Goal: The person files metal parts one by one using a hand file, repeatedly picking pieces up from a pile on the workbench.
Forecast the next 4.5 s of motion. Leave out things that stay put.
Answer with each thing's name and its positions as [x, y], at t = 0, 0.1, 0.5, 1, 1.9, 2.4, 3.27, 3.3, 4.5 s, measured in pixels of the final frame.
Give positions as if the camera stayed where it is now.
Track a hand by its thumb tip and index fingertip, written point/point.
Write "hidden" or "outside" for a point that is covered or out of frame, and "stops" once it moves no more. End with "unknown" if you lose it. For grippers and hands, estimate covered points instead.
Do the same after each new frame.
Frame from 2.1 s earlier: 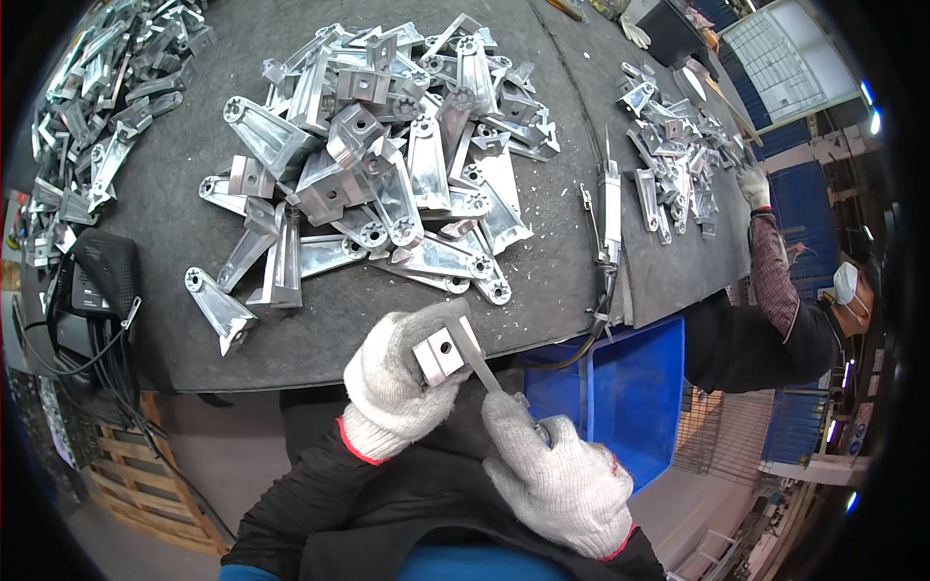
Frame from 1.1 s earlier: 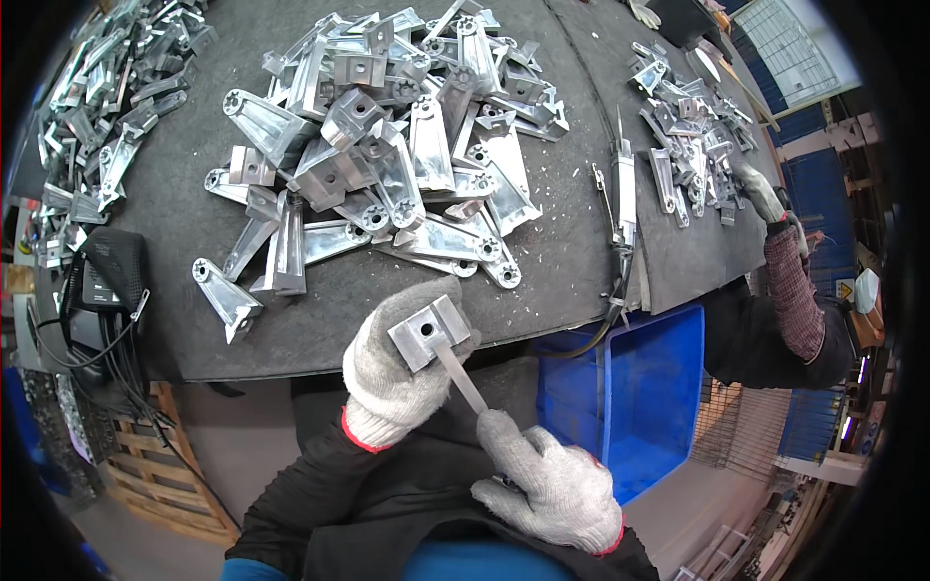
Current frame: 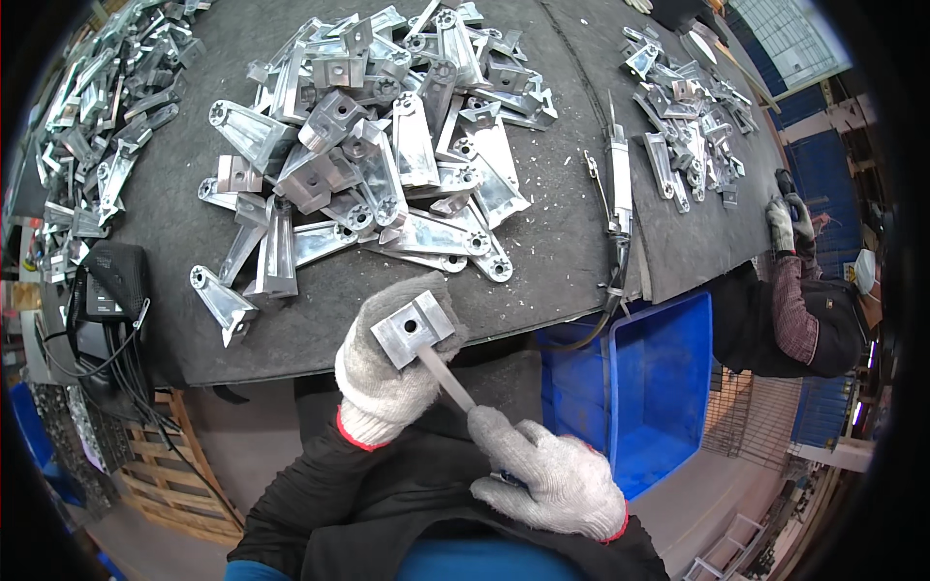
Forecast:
metal file with blue handle: [471, 407] [479, 402] [496, 389] [504, 368] [534, 248] [542, 227] [501, 377] [499, 380] [461, 413]
silver metal bracket: [413, 330] [416, 328] [429, 322] [437, 310] [638, 100] [673, 199] stops
silver metal bracket: [456, 46] [456, 46] [456, 46] [456, 46] [456, 46] [426, 28] [441, 329] [444, 332] [440, 345]
left hand: [465, 344]/[425, 286] [465, 344]/[425, 286] [467, 339]/[427, 280] [473, 325]/[440, 271] [643, 109]/[643, 72] [426, 44]/[465, 6] [459, 350]/[444, 287] [455, 350]/[444, 287] [448, 350]/[439, 295]
right hand: [474, 498]/[476, 413] [479, 495]/[478, 412] [491, 467]/[490, 405] [513, 436]/[497, 382] [522, 328]/[533, 238] [528, 331]/[545, 235] [495, 480]/[528, 367] [494, 482]/[523, 371] [496, 513]/[479, 399]

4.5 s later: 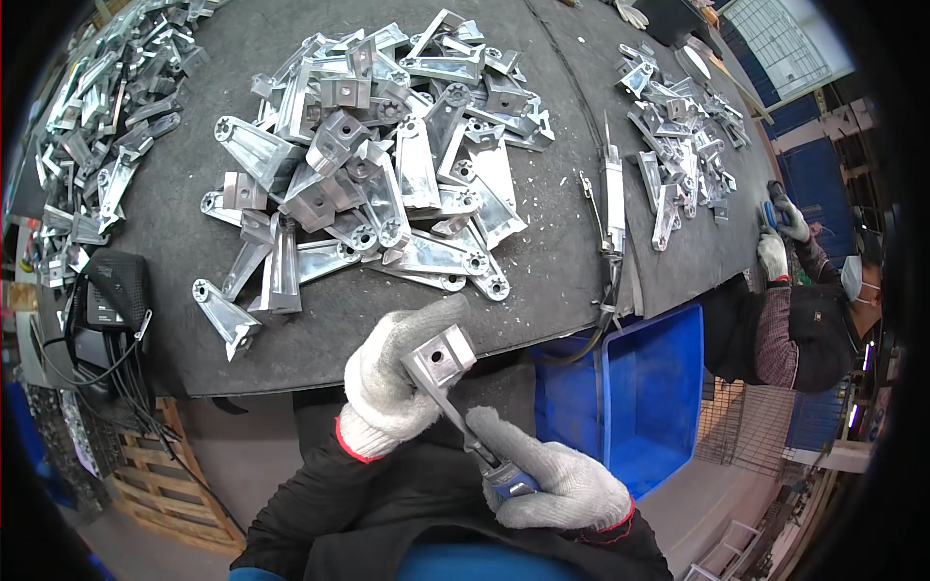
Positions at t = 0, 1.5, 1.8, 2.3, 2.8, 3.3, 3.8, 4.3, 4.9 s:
metal file with blue handle: [462, 426] [519, 385] [514, 391] [495, 415] [479, 425] [517, 410] [480, 406] [490, 394] [472, 408]
silver metal bracket: [439, 359] [463, 342] [454, 345] [431, 351] [426, 351] [427, 374] [439, 361] stops
left hand: [448, 365]/[440, 312] [455, 361]/[445, 302] [455, 363]/[449, 301] [470, 373]/[442, 300] [454, 365]/[439, 296] [468, 367]/[456, 317] [458, 356]/[443, 317] stops
right hand: [497, 520]/[479, 412] [513, 472]/[520, 393] [503, 479]/[519, 398] [494, 494]/[506, 411] [480, 504]/[491, 435] [500, 501]/[530, 407] [478, 508]/[500, 410] [471, 507]/[504, 402] [469, 513]/[488, 412]

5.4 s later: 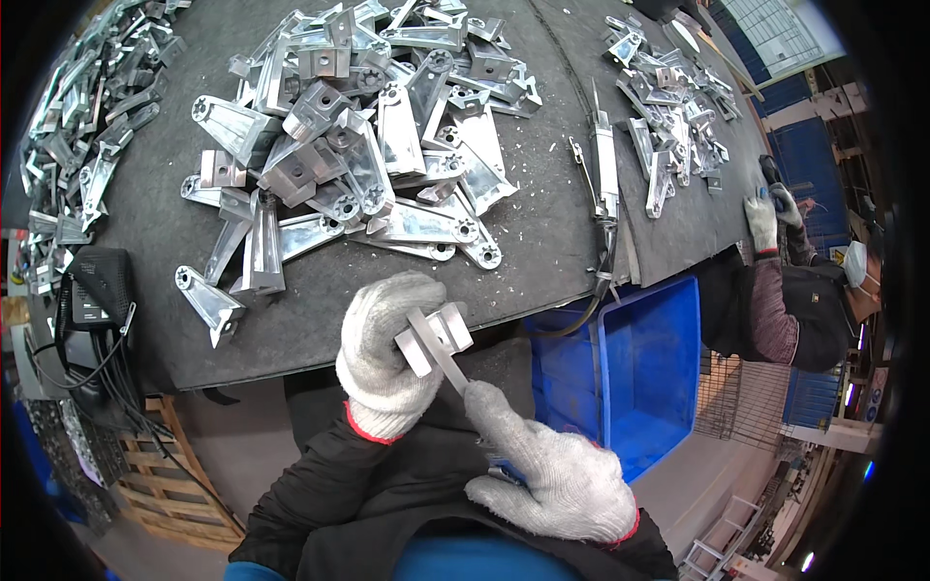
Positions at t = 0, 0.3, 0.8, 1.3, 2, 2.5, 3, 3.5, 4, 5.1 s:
metal file with blue handle: [462, 386] [472, 382] [469, 388] [439, 413] [473, 379] [470, 384] [502, 352] [505, 349] [502, 345] [496, 334]
silver metal bracket: [433, 338] [429, 340] [431, 345] [420, 344] [439, 338] [437, 336] [462, 324] [462, 324] [463, 323] [439, 317]
left hand: [446, 332]/[428, 287] [442, 334]/[427, 291] [448, 342]/[425, 294] [447, 335]/[424, 291] [452, 340]/[435, 294] [451, 333]/[435, 293] [442, 315]/[443, 281] [445, 318]/[447, 282] [439, 328]/[442, 278] [433, 325]/[434, 281]
right hand: [470, 492]/[481, 383] [475, 491]/[487, 387] [477, 495]/[474, 400] [482, 523]/[458, 415] [479, 497]/[488, 388] [481, 498]/[488, 387] [513, 450]/[508, 371] [506, 446]/[507, 366] [503, 440]/[496, 361] [516, 437]/[501, 350]

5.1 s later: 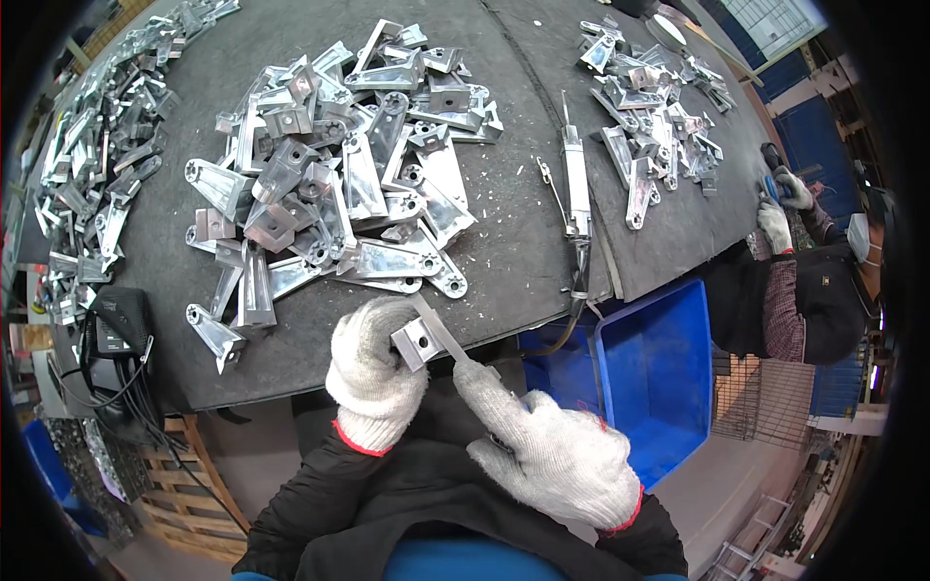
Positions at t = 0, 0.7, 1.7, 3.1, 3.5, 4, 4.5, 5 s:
metal file with blue handle: [462, 359] [465, 355] [494, 227] [456, 399] [449, 399] [440, 386] [434, 390] [423, 414]
silver metal bracket: [421, 341] [430, 336] [640, 117] stops
silver metal bracket: [373, 42] [373, 42] [373, 42] [396, 348] [407, 353] [398, 354] stops
left hand: [414, 350]/[408, 310] [416, 340]/[419, 310] [505, 82]/[477, 44] [431, 360]/[401, 308] [429, 362]/[408, 313] [433, 364]/[405, 314] stops
right hand: [485, 455]/[465, 374] [489, 446]/[472, 363] [484, 335]/[503, 233] [464, 496]/[478, 394] [455, 492]/[467, 395] [450, 488]/[457, 393] [452, 479]/[448, 398] [455, 513]/[436, 398]

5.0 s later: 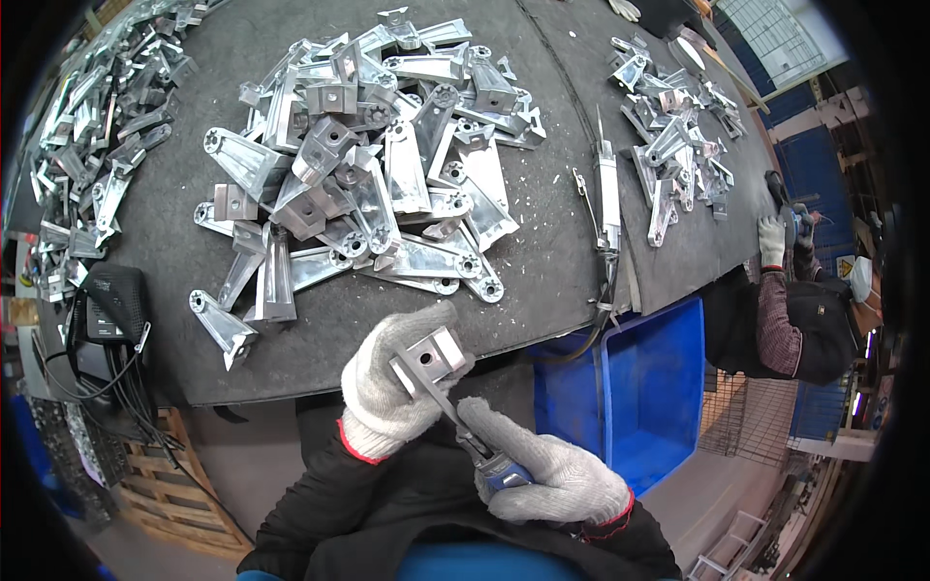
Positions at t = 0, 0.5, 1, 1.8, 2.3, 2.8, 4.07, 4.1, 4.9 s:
metal file with blue handle: [456, 421] [462, 402] [475, 396] [501, 370] [505, 396] [495, 405] [501, 401] [501, 408] [497, 414]
silver metal bracket: [427, 362] [430, 360] [435, 357] [449, 349] [422, 349] [414, 352] [447, 364] stops
left hand: [461, 373]/[431, 317] [458, 367]/[431, 311] [459, 369]/[435, 313] [461, 364]/[439, 306] [461, 362]/[428, 304] [456, 360]/[424, 288] [452, 350]/[449, 314] [451, 358]/[451, 314] [453, 363]/[460, 319]
right hand: [487, 521]/[468, 405] [478, 498]/[481, 403] [483, 496]/[486, 403] [508, 458]/[500, 391] [503, 479]/[515, 395] [488, 497]/[504, 411] [495, 506]/[516, 403] [495, 508]/[515, 407] [496, 516]/[514, 414]

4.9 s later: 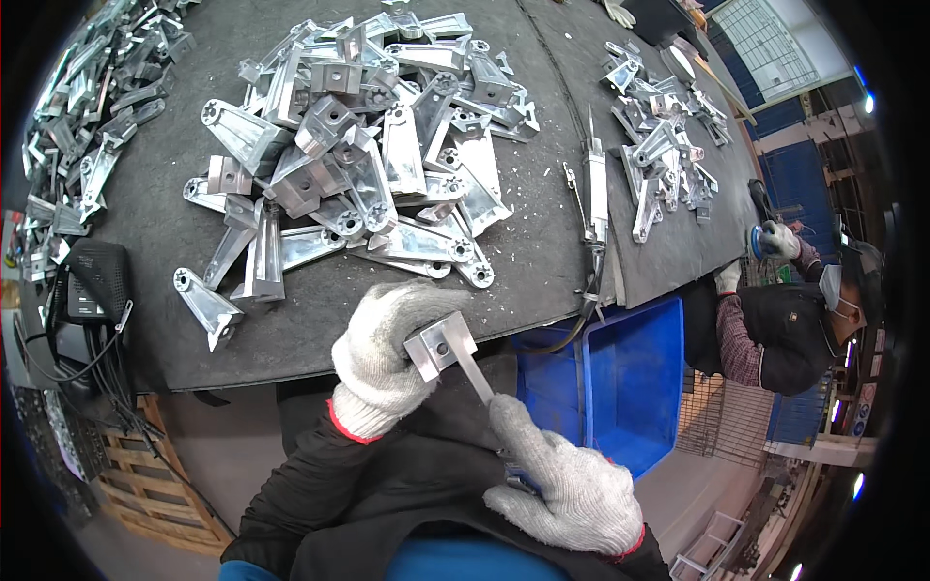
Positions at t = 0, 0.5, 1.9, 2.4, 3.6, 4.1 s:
metal file with blue handle: [487, 397] [473, 384] [462, 406] [462, 405] [473, 383] [477, 376]
right hand: [489, 501]/[505, 396] [476, 491]/[490, 389] [492, 508]/[474, 393] [490, 517]/[472, 401] [479, 493]/[489, 388] [487, 486]/[488, 392]

